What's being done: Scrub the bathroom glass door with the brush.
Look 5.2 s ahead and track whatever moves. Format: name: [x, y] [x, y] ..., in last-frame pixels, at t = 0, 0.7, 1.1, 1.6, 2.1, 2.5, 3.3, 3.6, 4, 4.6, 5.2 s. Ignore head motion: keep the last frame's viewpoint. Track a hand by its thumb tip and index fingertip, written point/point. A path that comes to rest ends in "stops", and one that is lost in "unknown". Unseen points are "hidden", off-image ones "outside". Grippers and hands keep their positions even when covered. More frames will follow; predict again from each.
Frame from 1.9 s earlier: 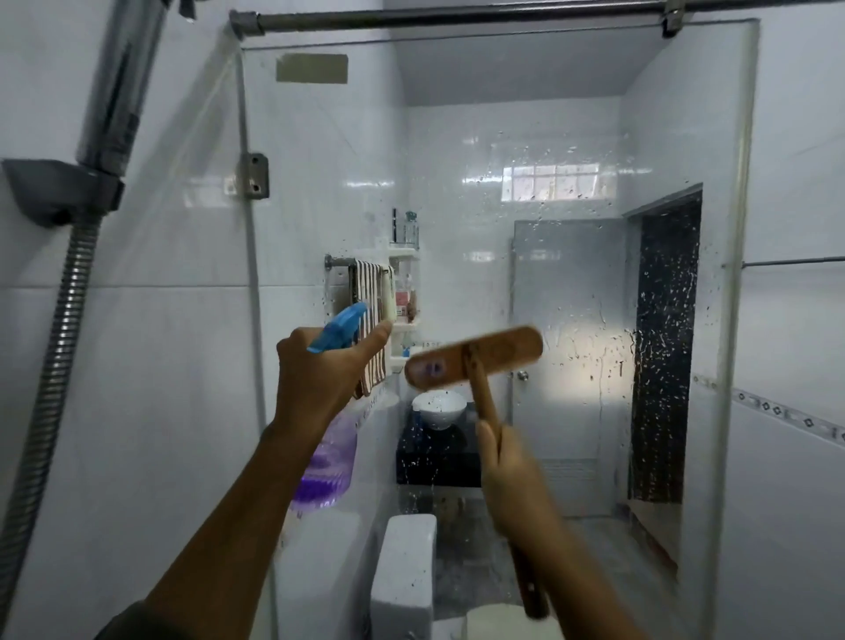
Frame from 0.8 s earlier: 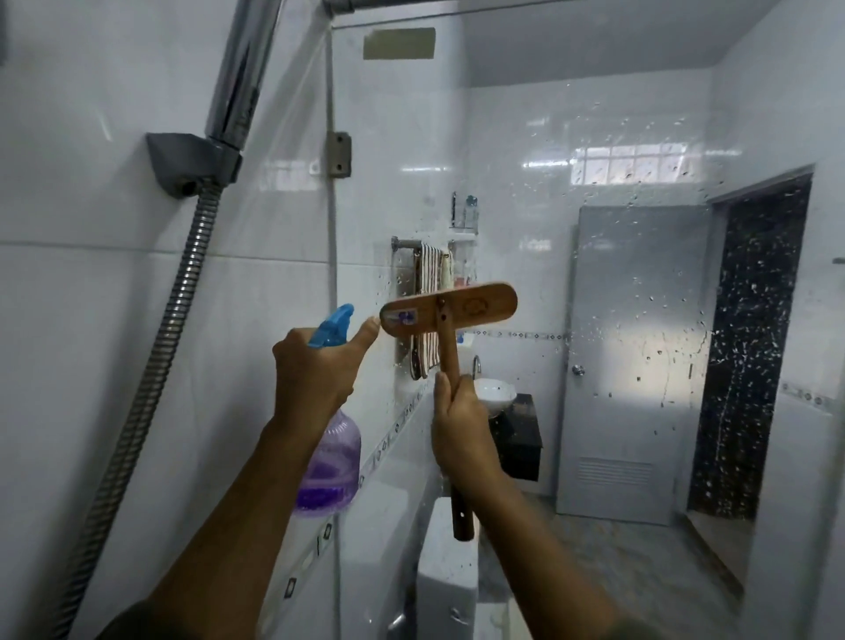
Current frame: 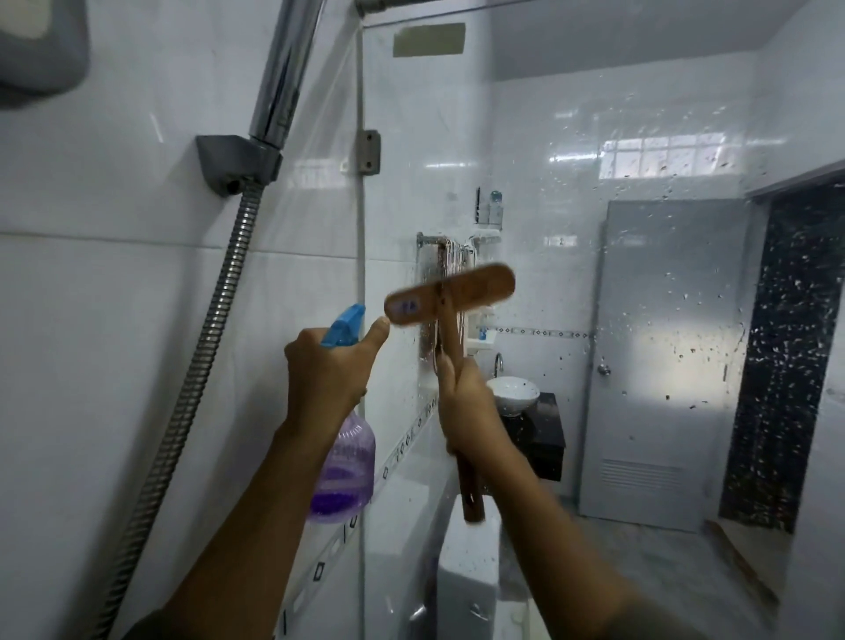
wooden scrub brush: [449, 317] [525, 230] [453, 351] [442, 385] [498, 414] [474, 402] [440, 379] [448, 488] [467, 400] [517, 425] [557, 430]
purple spray bottle with blue trigger: [345, 446] [358, 436] [356, 433] [348, 454] [373, 550] [364, 565] [346, 564] [351, 579] [380, 584] [394, 593] [429, 578]
left hand: [377, 311]/[354, 338] [411, 312]/[382, 330] [391, 307]/[367, 332] [378, 324]/[360, 352] [417, 427]/[398, 447] [399, 428]/[389, 455] [387, 433]/[370, 459] [382, 455]/[372, 470] [411, 455]/[400, 468] [434, 460]/[422, 483] [490, 468]/[468, 486]
right hand: [441, 358]/[437, 375] [516, 263]/[509, 290] [448, 395]/[445, 411] [439, 424]/[436, 438] [493, 470]/[486, 478] [470, 455]/[466, 468] [431, 425]/[430, 435] [442, 549]/[439, 556] [463, 468]/[459, 471] [511, 479]/[501, 491] [552, 467]/[540, 481]

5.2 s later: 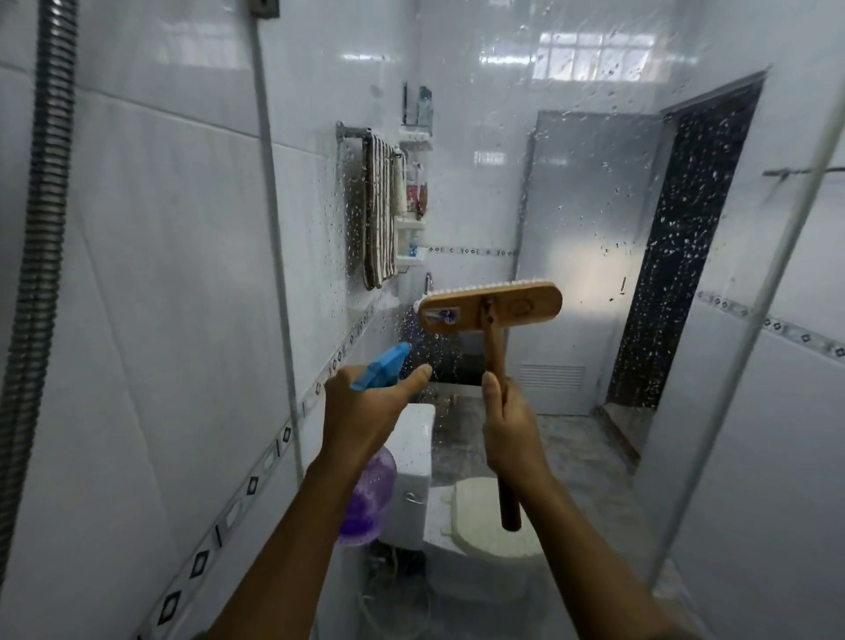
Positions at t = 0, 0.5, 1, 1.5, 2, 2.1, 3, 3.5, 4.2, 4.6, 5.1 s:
wooden scrub brush: [492, 327] [493, 379] [476, 415] [424, 399] [382, 375] [381, 374] [524, 357] [632, 317] [658, 367] [702, 302] [654, 348]
purple spray bottle with blue trigger: [370, 475] [385, 467] [375, 473] [319, 471] [294, 464] [296, 465] [398, 505] [498, 505] [593, 500] [631, 501] [622, 496]
left hand: [427, 368]/[405, 388] [420, 354]/[407, 378] [404, 354]/[392, 380] [343, 338]/[333, 368] [317, 328]/[307, 354] [316, 330]/[308, 356] [446, 368]/[435, 408] [556, 388]/[528, 404] [633, 384]/[596, 401] [656, 382]/[628, 403] [639, 370]/[607, 391]
right hand: [487, 363]/[475, 377] [487, 426]/[472, 438] [472, 452]/[458, 467] [418, 444]/[404, 454] [377, 419]/[370, 432] [371, 412]/[362, 429] [520, 405]/[505, 431] [626, 360]/[608, 391] [659, 403]/[641, 420] [693, 370]/[668, 388] [660, 400]/[634, 412]

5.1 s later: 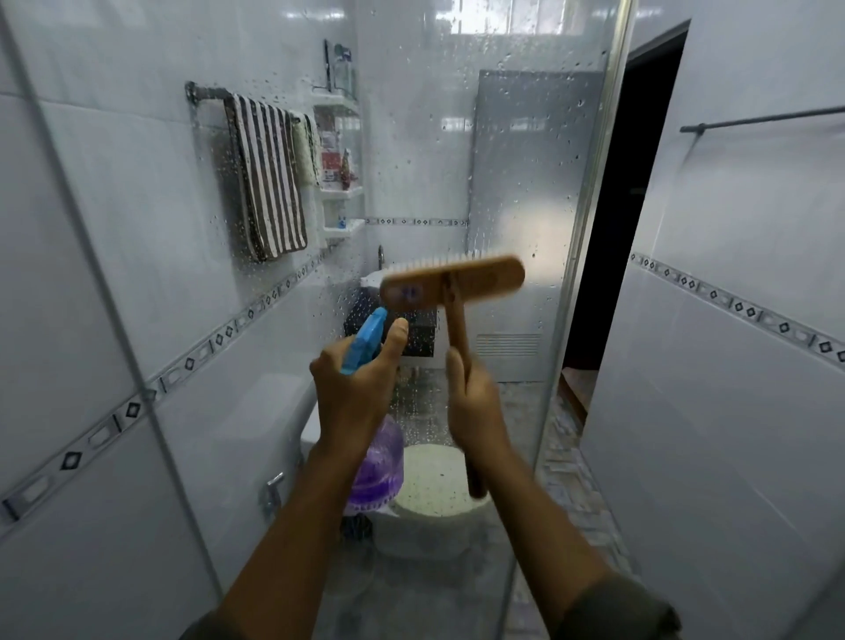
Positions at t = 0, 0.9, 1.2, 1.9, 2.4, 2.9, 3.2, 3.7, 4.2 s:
wooden scrub brush: [453, 303] [523, 289] [523, 371] [539, 310] [559, 262] [563, 248] [558, 258] [519, 357] [491, 363]
purple spray bottle with blue trigger: [378, 446] [437, 454] [441, 455] [457, 451] [442, 450] [441, 449] [433, 447] [429, 443] [409, 466]
left hand: [397, 324]/[387, 347] [470, 331]/[462, 349] [469, 329]/[461, 348] [488, 328]/[481, 344] [482, 329]/[470, 351] [507, 335]/[481, 352] [496, 332]/[468, 353] [475, 326]/[453, 349] [458, 342]/[439, 369]
right hand: [449, 354]/[440, 368] [516, 339]/[505, 366] [514, 410]/[503, 440] [533, 350]/[522, 381] [550, 303]/[536, 340] [556, 286]/[540, 325] [552, 293]/[539, 332] [515, 382]/[503, 418] [483, 403]/[473, 434]

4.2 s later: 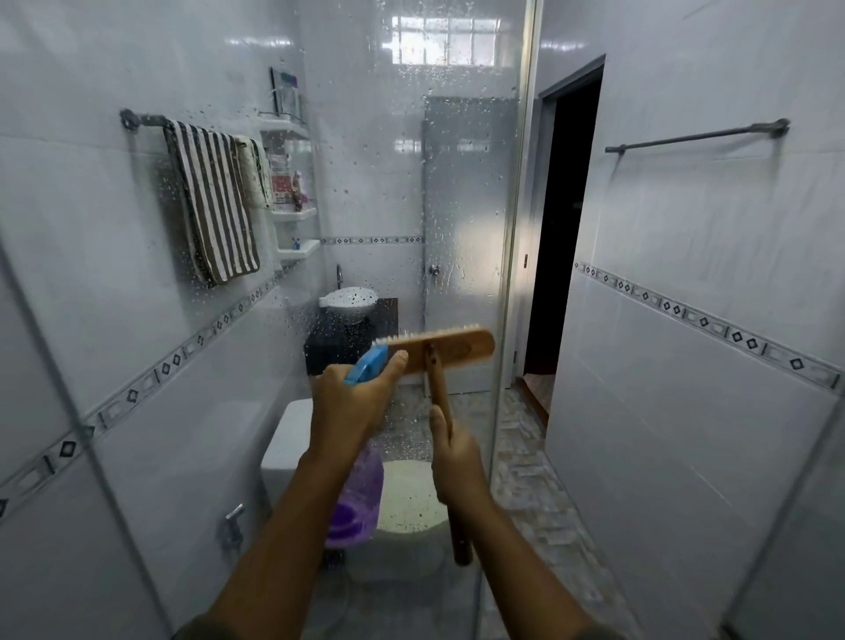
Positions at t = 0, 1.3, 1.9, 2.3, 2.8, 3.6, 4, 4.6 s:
wooden scrub brush: [436, 371] [446, 376] [431, 404] [408, 412] [362, 408] [316, 472] [279, 444] [232, 470]
purple spray bottle with blue trigger: [359, 475] [349, 588] [340, 585] [327, 598] [278, 580] [168, 607] [131, 600] [74, 611]
left hand: [401, 352]/[385, 380] [398, 456]/[373, 481] [373, 466]/[355, 494] [356, 481]/[344, 504] [309, 467]/[301, 486] [224, 485]/[207, 511] [191, 477]/[164, 515] [141, 485]/[113, 517]
right hand: [430, 409]/[424, 441] [442, 425]/[436, 456] [428, 461]/[421, 485] [404, 457]/[396, 479] [356, 453]/[348, 476] [301, 510]/[294, 536] [270, 485]/[264, 512] [214, 513]/[213, 531]

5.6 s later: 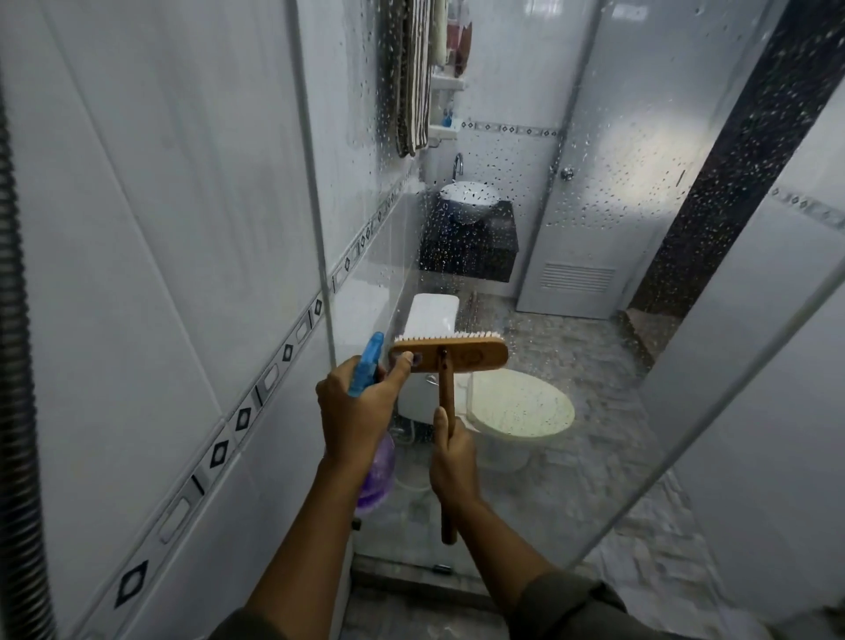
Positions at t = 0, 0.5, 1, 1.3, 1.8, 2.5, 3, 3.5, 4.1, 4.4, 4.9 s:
wooden scrub brush: [446, 371] [428, 360] [425, 347] [502, 202] [446, 185] [442, 261] [523, 223] [769, 15] outside [642, 220] [594, 294]
purple spray bottle with blue trigger: [378, 459] [354, 460] [354, 456] [358, 448] [373, 436] [393, 444] [437, 441] [540, 352] [586, 300] [550, 312] [519, 329]
left hand: [403, 359]/[388, 378] [374, 357]/[360, 381] [367, 346]/[356, 377] [381, 331]/[366, 368] [389, 318]/[373, 351] [396, 327]/[385, 351] [441, 320]/[437, 344] [578, 222]/[560, 251] [634, 156]/[615, 194] [571, 170]/[556, 201] [529, 198]/[522, 230]
right hand: [438, 411]/[424, 424] [415, 391]/[403, 399] [415, 389]/[401, 398] [475, 264]/[460, 296] [432, 243]/[419, 270] [436, 330]/[424, 346] [508, 283]/[491, 304] [709, 111]/[669, 170] [713, 117]/[663, 173] [615, 279]/[588, 315] [586, 333]/[561, 357]

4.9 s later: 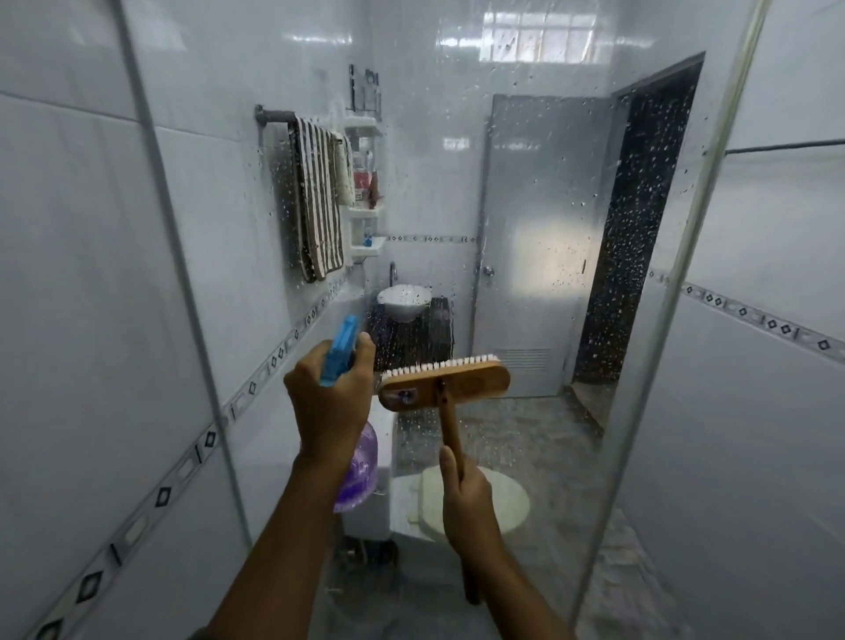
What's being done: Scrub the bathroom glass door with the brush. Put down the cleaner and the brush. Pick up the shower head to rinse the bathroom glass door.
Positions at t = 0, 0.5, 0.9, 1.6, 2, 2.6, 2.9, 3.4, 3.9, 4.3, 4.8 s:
wooden scrub brush: [446, 402] [460, 356] [440, 510] outside outside outside outside outside outside hidden hidden
purple spray bottle with blue trigger: [359, 451] [393, 475] [453, 631] outside outside outside outside outside outside hidden hidden
left hand: [363, 334]/[361, 360] [375, 362]/[377, 382] [370, 545]/[375, 567] outside outside outside outside outside outside outside outside
right hand: [445, 440]/[434, 464] [452, 405]/[440, 417] [447, 556]/[444, 581] outside outside outside outside outside outside outside outside

